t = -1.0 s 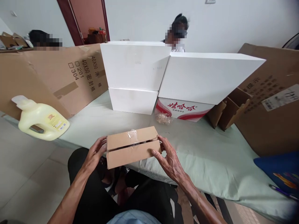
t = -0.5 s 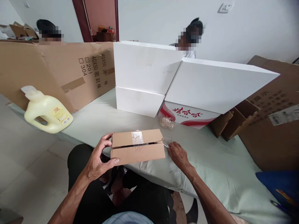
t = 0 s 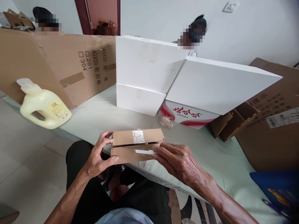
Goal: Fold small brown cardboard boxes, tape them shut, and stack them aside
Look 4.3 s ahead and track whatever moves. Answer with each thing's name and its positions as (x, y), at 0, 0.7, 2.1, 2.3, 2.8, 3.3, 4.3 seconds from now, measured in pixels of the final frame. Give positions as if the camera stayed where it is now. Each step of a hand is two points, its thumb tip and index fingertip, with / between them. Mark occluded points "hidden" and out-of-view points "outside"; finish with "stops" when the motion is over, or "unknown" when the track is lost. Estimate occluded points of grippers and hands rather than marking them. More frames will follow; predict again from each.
small brown cardboard box: (137, 146) (138, 145) (140, 160) (140, 161) (142, 161) (139, 152) (141, 137)
white utility knife: (146, 152) hidden (190, 160) stops
strip of clear tape: (138, 136) (138, 136) (140, 143) (140, 144) (143, 147) (136, 150) (136, 136)
left hand: (117, 155)/(116, 143) (117, 154)/(115, 143) (143, 139)/(139, 142) (142, 138)/(138, 142) (146, 139)/(144, 146) (129, 143)/(131, 145) (134, 134)/(133, 138)

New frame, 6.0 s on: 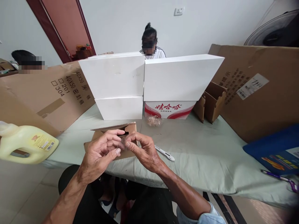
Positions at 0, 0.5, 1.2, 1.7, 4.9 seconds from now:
strip of clear tape: (124, 143) (150, 120) (149, 120) (151, 120) hidden
left hand: (121, 147)/(122, 143) (106, 142)/(109, 139) (110, 144)/(111, 139) (100, 141)/(101, 142) (95, 137)/(94, 132)
right hand: (125, 142)/(126, 148) (152, 118)/(151, 122) (151, 120)/(150, 121) (153, 117)/(151, 118) unknown

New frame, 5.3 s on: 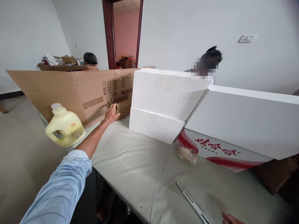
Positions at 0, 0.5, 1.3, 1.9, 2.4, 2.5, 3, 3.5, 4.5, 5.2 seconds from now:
white utility knife: (193, 204) (193, 204) hidden hidden hidden hidden (208, 190) (169, 203) (198, 197) (206, 223)
small brown cardboard box: (122, 106) (120, 116) (110, 158) (152, 212) (156, 195) (155, 191) (153, 190) (154, 201) (158, 206) (162, 208)

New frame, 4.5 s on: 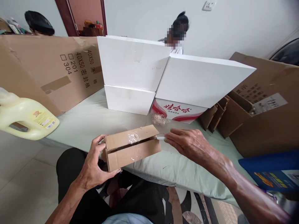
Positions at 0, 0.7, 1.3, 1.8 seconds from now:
white utility knife: (162, 138) (165, 149) hidden hidden
small brown cardboard box: (133, 147) (130, 145) (127, 143) (124, 143)
left hand: (117, 162)/(108, 143) (100, 150)/(104, 138) (109, 141)/(111, 133) (103, 152)/(109, 133)
right hand: (167, 136)/(171, 143) (155, 149)/(154, 133) (142, 151)/(143, 142) (143, 150)/(142, 134)

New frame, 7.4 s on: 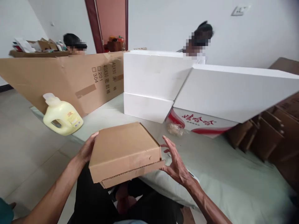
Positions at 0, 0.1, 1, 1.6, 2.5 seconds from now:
white utility knife: hidden (190, 173) (190, 173) (186, 153) (148, 153)
small brown cardboard box: (126, 154) (139, 162) (141, 154) (141, 153) (138, 153)
left hand: (102, 132)/(106, 132) (113, 142)/(115, 138) (118, 158)/(111, 143) (118, 154)/(112, 149) (118, 156)/(112, 150)
right hand: (156, 162)/(164, 140) (158, 171)/(164, 144) (161, 172)/(159, 161) (187, 158)/(185, 161) (157, 152)/(159, 158)

